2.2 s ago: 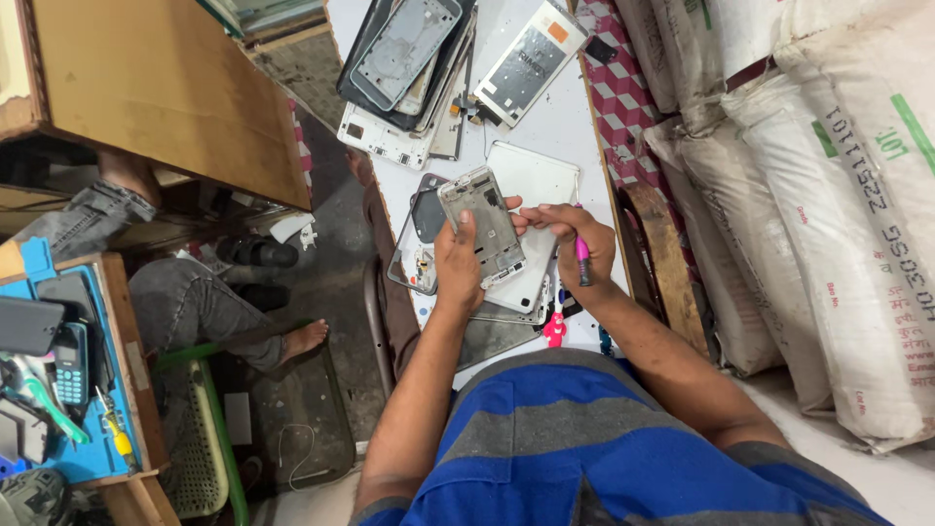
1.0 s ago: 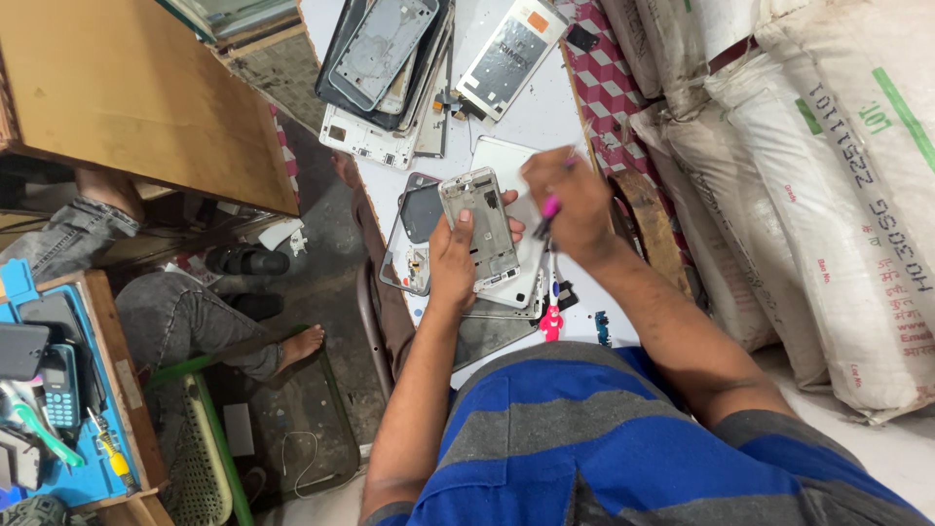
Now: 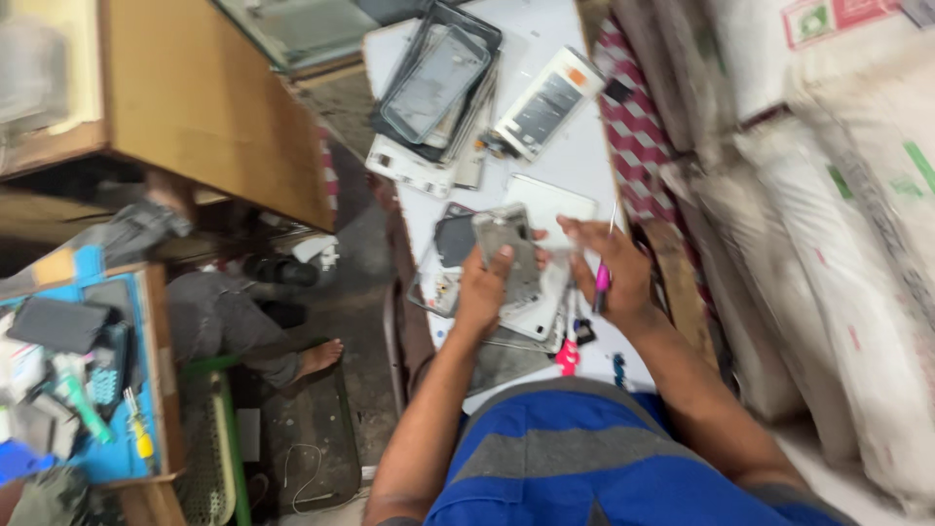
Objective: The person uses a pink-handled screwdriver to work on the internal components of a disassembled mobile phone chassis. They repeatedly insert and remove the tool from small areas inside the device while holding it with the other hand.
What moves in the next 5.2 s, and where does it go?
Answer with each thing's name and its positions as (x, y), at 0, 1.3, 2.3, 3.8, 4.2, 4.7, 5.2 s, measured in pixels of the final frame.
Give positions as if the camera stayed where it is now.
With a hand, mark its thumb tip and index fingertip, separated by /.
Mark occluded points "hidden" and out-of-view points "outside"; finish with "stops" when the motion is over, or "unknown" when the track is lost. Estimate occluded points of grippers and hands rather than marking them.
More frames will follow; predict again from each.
silver phone chassis: (508, 253) (520, 266) (511, 280) (527, 298) (531, 299) (527, 252) (527, 264)
pink-handled screwdriver: (603, 273) (629, 280) (660, 282) (630, 282) (630, 282) (620, 281) (628, 281)
left hand: (513, 244)/(532, 235) (521, 255)/(526, 240) (508, 267)/(507, 255) (518, 278)/(510, 271) (517, 274)/(514, 270) (513, 228)/(516, 223) (506, 261)/(507, 203)
right hand: (574, 251)/(575, 231) (612, 257)/(613, 240) (651, 269)/(631, 230) (607, 258)/(601, 238) (607, 260)/(601, 240) (598, 263)/(592, 245) (604, 271)/(607, 243)

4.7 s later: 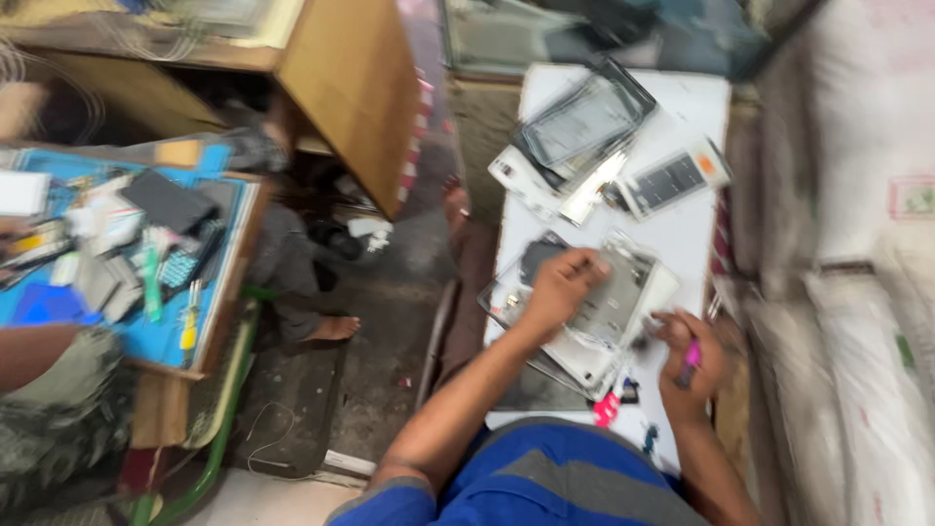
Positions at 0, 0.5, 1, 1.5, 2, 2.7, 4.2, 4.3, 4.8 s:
silver phone chassis: (611, 292) (623, 300) (615, 321) (611, 314) (613, 327) (618, 331) (627, 327) (623, 331) (616, 328)
pink-handled screwdriver: (694, 351) (707, 352) (718, 358) (668, 339) (665, 357) (664, 360) (685, 346) (675, 354) (655, 357)
left hand: (607, 266)/(609, 263) (609, 289)/(621, 239) (608, 278)/(632, 263) (584, 264)/(636, 264) (591, 277)/(641, 279) (600, 279)/(638, 289) (613, 272)/(654, 277) (610, 273)/(652, 274) (597, 280)/(643, 274)
right hand: (679, 326)/(676, 309) (684, 336)/(696, 312) (732, 358)/(697, 318) (643, 323)/(651, 312) (636, 330)/(642, 325) (650, 345)/(648, 333) (652, 312)/(650, 300) (656, 331)/(654, 317) (642, 335)/(640, 325)

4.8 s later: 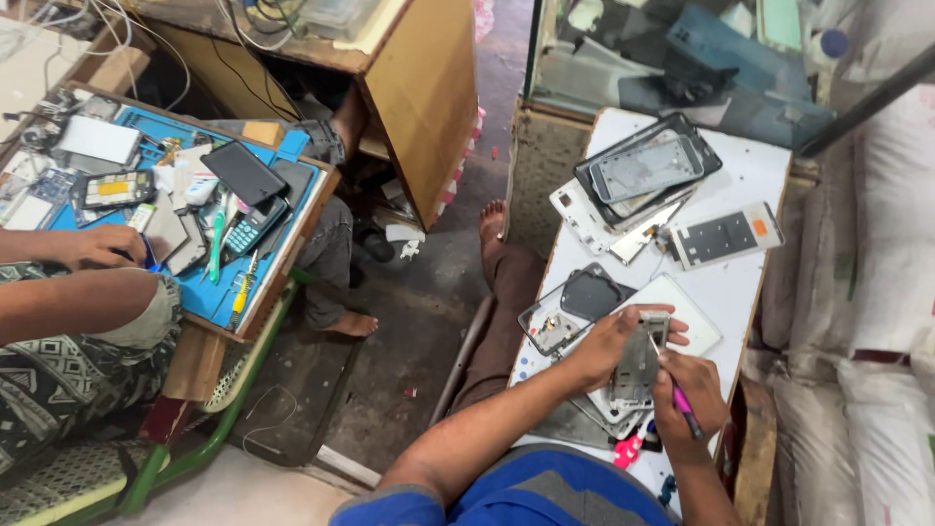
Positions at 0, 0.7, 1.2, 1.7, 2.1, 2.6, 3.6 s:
pink-handled screwdriver: (678, 393) (688, 390) (694, 368) (694, 368) (697, 367) (673, 392) (669, 352)
left hand: (631, 308)/(673, 312) (640, 308)/(675, 319) (639, 302)/(676, 317) (642, 301)/(681, 314) (642, 301)/(679, 311) (656, 327)/(656, 306) (638, 332)/(623, 297)
right hand: (667, 370)/(666, 359) (675, 373)/(674, 365) (665, 348)/(651, 321) (665, 340)/(656, 316) (678, 340)/(676, 316) (659, 370)/(667, 348) (710, 361)/(693, 323)

